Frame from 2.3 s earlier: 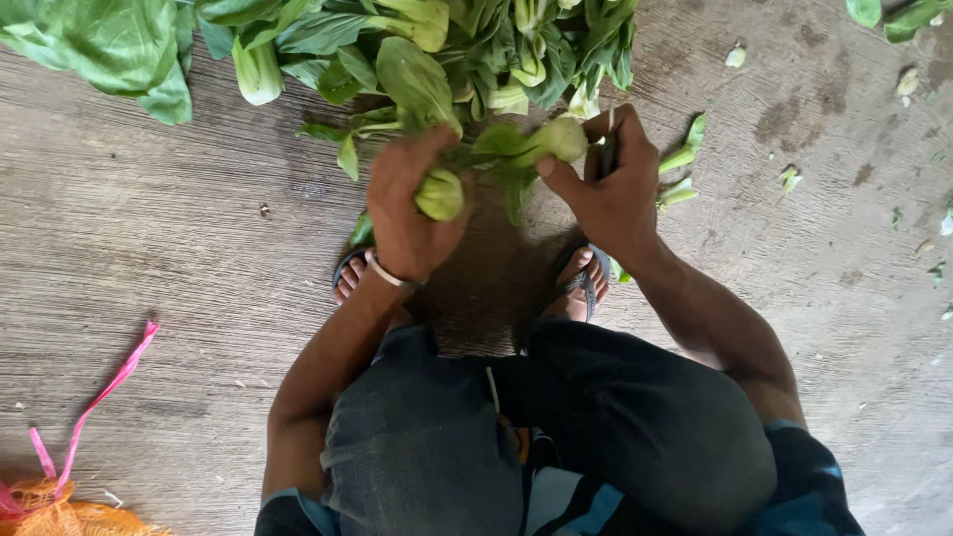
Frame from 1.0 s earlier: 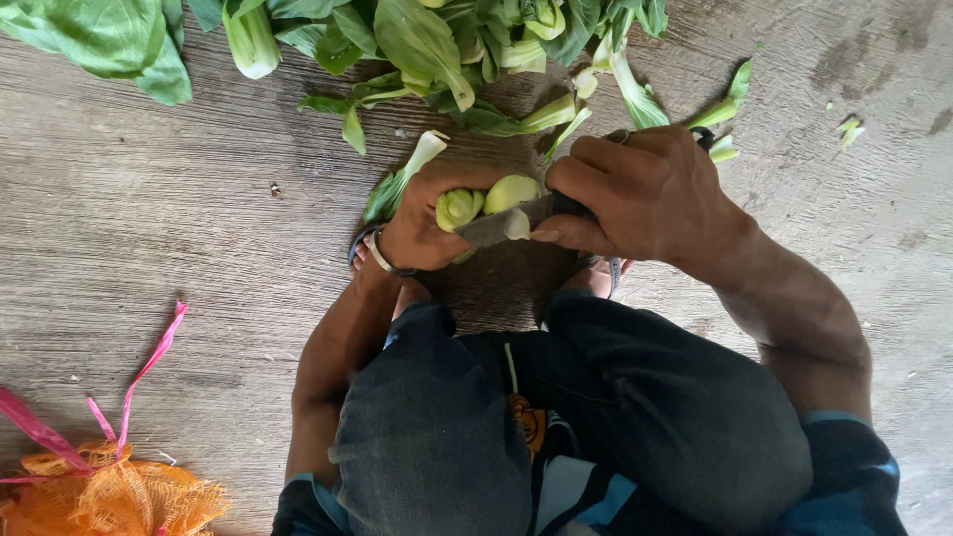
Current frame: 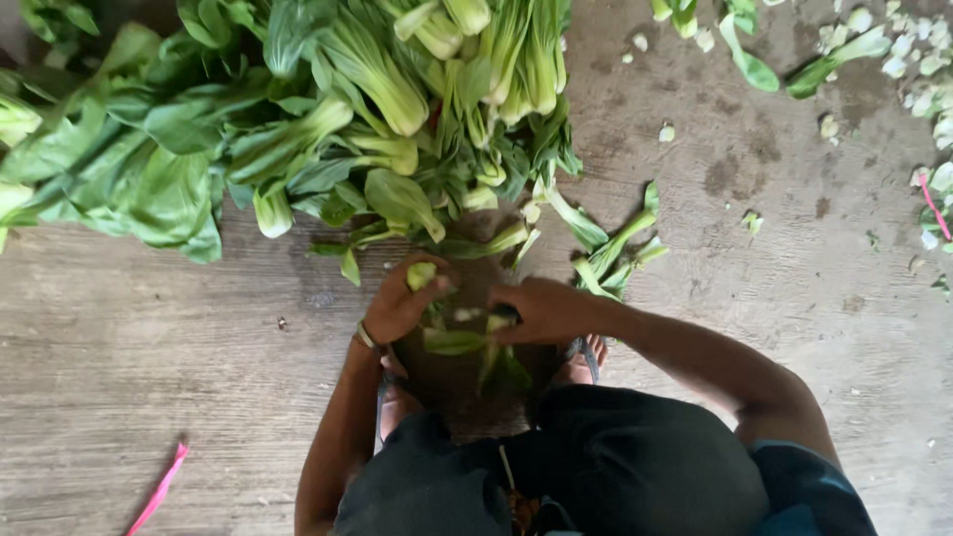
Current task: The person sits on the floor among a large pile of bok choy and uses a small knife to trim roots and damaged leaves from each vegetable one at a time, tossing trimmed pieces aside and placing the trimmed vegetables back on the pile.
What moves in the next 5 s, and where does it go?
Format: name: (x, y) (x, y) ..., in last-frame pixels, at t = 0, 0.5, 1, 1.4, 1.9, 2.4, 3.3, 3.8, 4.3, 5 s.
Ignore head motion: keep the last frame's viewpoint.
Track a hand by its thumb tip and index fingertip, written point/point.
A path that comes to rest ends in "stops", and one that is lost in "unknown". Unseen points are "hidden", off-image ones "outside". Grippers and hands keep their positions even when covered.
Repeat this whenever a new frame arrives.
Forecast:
small black-handled knife: (499, 314) (796, 19) (482, 246) (482, 269) (486, 269) (484, 281) (516, 270) (512, 355) (766, 79) hidden
small green bok choy: (423, 280) (386, 245) (432, 247) (454, 269) (476, 278) (470, 284) (483, 295) (514, 385) hidden hidden
left hand: (450, 275)/(446, 252) (400, 228)/(396, 212) (447, 263)/(432, 226) (457, 280)/(448, 234) (476, 289)/(469, 243) (467, 303)/(472, 256) (474, 285)/(477, 267) (459, 262)/(449, 263) (500, 306)/(480, 275) (493, 316)/(479, 293)
right hand: (495, 344)/(497, 313) outside (501, 259)/(508, 235) (493, 287)/(504, 250) (496, 289)/(520, 254) (500, 301)/(518, 267) (494, 315)/(486, 260) (529, 384)/(524, 354) outside (471, 67)/(520, 21)

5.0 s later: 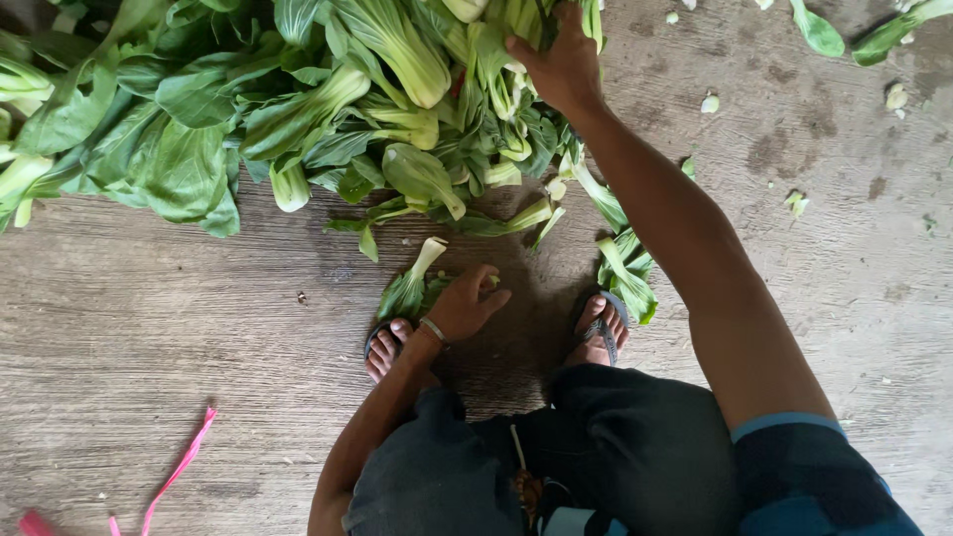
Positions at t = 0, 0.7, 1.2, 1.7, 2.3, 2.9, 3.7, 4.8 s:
small black-handled knife: hidden hidden (656, 180) (531, 173) (532, 147) (595, 185) (510, 313) (566, 209)
large long-stalked bok choy: (536, 33) (539, 24) (549, 137) (426, 268) (440, 271) (445, 263) (454, 297) (505, 251)
long bok choy outer leaf: hidden hidden hidden hidden (539, 194) (562, 214) (567, 204) (567, 204)
left hand: (511, 293)/(498, 269) (526, 300)/(513, 271) (512, 239)/(460, 174) (447, 241)/(453, 200) (426, 252)/(480, 228) (496, 292)/(487, 231) (506, 313)/(512, 262) (519, 303)/(495, 213)
right hand: (498, 26)/outside (484, 6)/outside (590, 73)/(571, 80) (520, 239)/(518, 181) (524, 211)/(535, 179) (596, 212)/(602, 177) (542, 320)/(543, 280) (549, 229)/(537, 226)

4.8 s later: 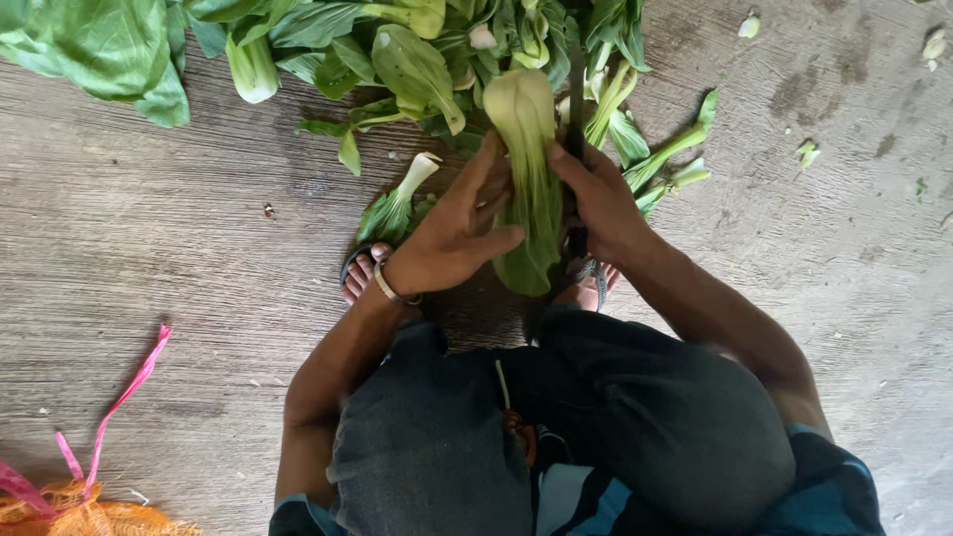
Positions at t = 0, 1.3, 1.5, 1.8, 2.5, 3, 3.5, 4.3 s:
small black-handled knife: (576, 134) outside outside outside (513, 218) (497, 210) (486, 209) (557, 145)
medium pale green bok choy: outside outside outside outside (416, 156) (467, 177) (465, 182) (472, 203)
left hand: (520, 236)/(502, 129) (475, 222)/(478, 218) (474, 218)/(475, 216) (486, 216)/(493, 206) (465, 160)/(439, 111) (501, 190)/(460, 150) (487, 185)/(450, 159) (485, 190)/(461, 175)

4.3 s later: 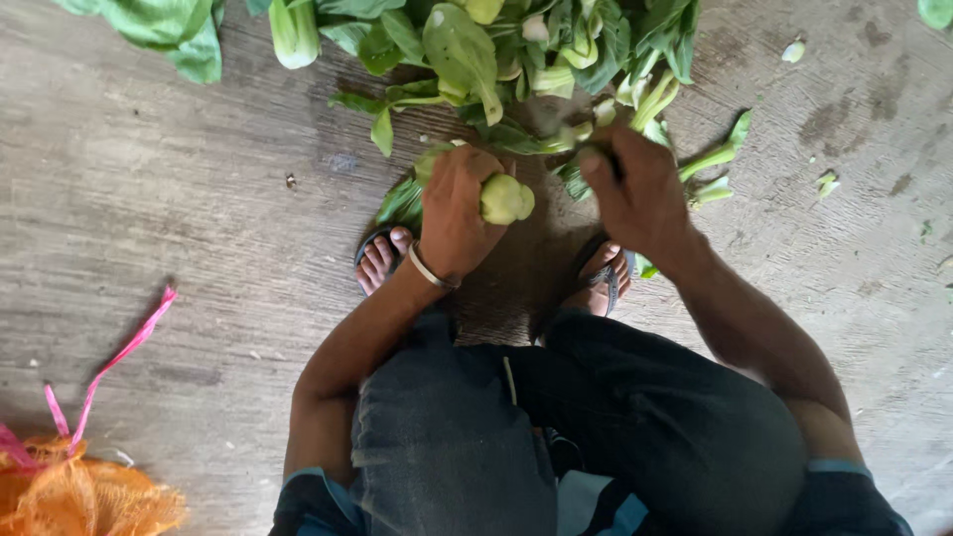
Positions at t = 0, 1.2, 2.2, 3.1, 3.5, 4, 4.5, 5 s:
small black-handled knife: (596, 149) (560, 183) hidden outside (625, 188) (642, 135) (564, 191) (644, 200)
medium pale green bok choy: (502, 198) (584, 249) hidden hidden hidden hidden hidden hidden
plump white-based bok choy: hidden outside outside outside (583, 111) (457, 125) (478, 177) (532, 234)
slim white-based bok choy: hidden hidden hidden hidden (620, 81) (506, 82) (535, 153) (584, 233)
left hand: (516, 186)/(496, 169) (509, 206)/(493, 177) (520, 248)/(516, 219) (502, 223)/(495, 195) (596, 177)/(585, 61) (514, 141)/(486, 61) (524, 204)/(528, 134) (565, 263)/(595, 213)
right hand: (580, 152)/(589, 146) (551, 202)/(580, 195) unknown

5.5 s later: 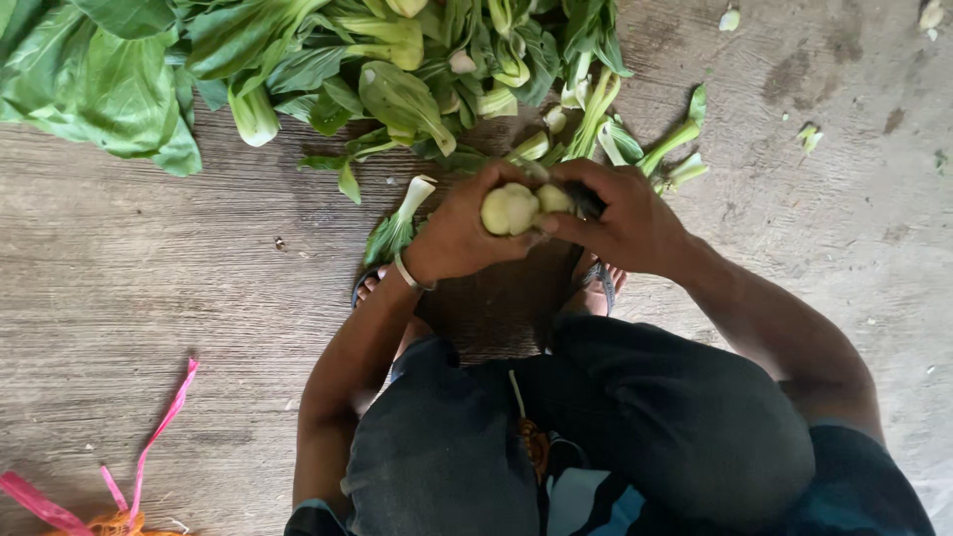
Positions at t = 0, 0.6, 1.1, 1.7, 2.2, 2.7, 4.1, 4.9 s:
small black-handled knife: (581, 197) (928, 8) (553, 109) (501, 212) (508, 224) (521, 225) outside (618, 58)
plump white-based bok choy: (508, 210) (425, 154) (457, 161) (477, 183) (480, 202) (486, 227) hidden hidden
slim white-based bok choy: (554, 199) outside hidden hidden hidden hidden hidden hidden
left hand: (535, 239)/(528, 186) (455, 164)/(426, 119) (495, 186)/(471, 145) (507, 220)/(491, 169) (510, 236)/(493, 179) (514, 256)/(502, 202) (477, 248)/(467, 214) (424, 56)/outside
right hand: (551, 227)/(553, 172) outside (582, 121)/(640, 42) (531, 229)/(553, 196) (528, 246)/(553, 210) (546, 243)/(564, 208) outside (584, 85)/(592, 53)

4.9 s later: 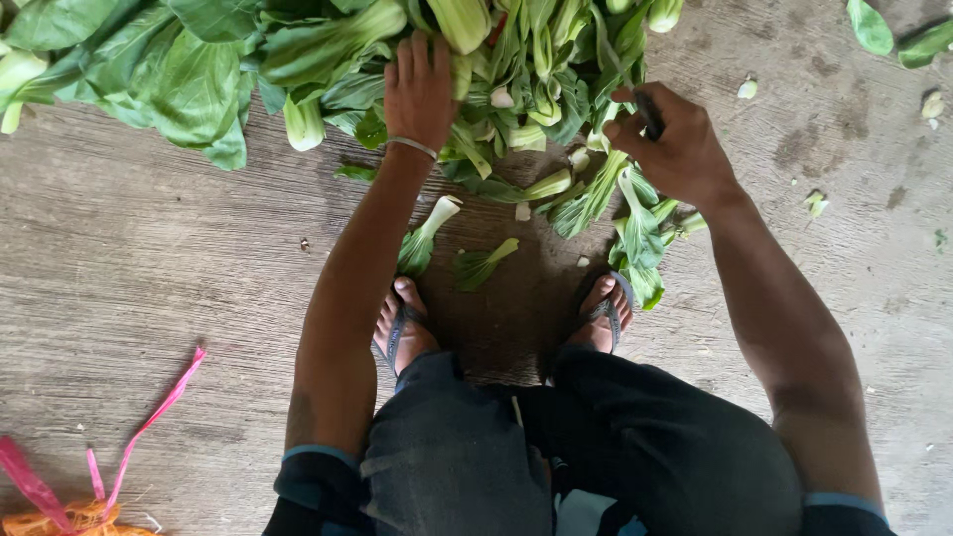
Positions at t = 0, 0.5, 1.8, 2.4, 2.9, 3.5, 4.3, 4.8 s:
small black-handled knife: (645, 110) (557, 233) (529, 263) (538, 272) (542, 276) (581, 244) (600, 214) (547, 308)
thick yellow-green bok choy: (444, 77) (502, 181) (503, 219) (505, 243) (513, 264) (548, 254) (557, 239) (555, 358)
left hand: (464, 90)/(442, 11) (519, 214)/(505, 144) (534, 281)/(534, 203) (533, 298)/(536, 230) (532, 310)/(541, 241) (550, 316)/(549, 229) (544, 230)/(524, 196) (462, 141)/(449, 89)
right hand: (611, 131)/(621, 103) (575, 240)/(598, 204) (560, 287)/(579, 253) (561, 296)/(576, 258) (569, 293)/(583, 257) (567, 299)/(586, 224) (577, 263)/(602, 202) (573, 328)/(571, 291)

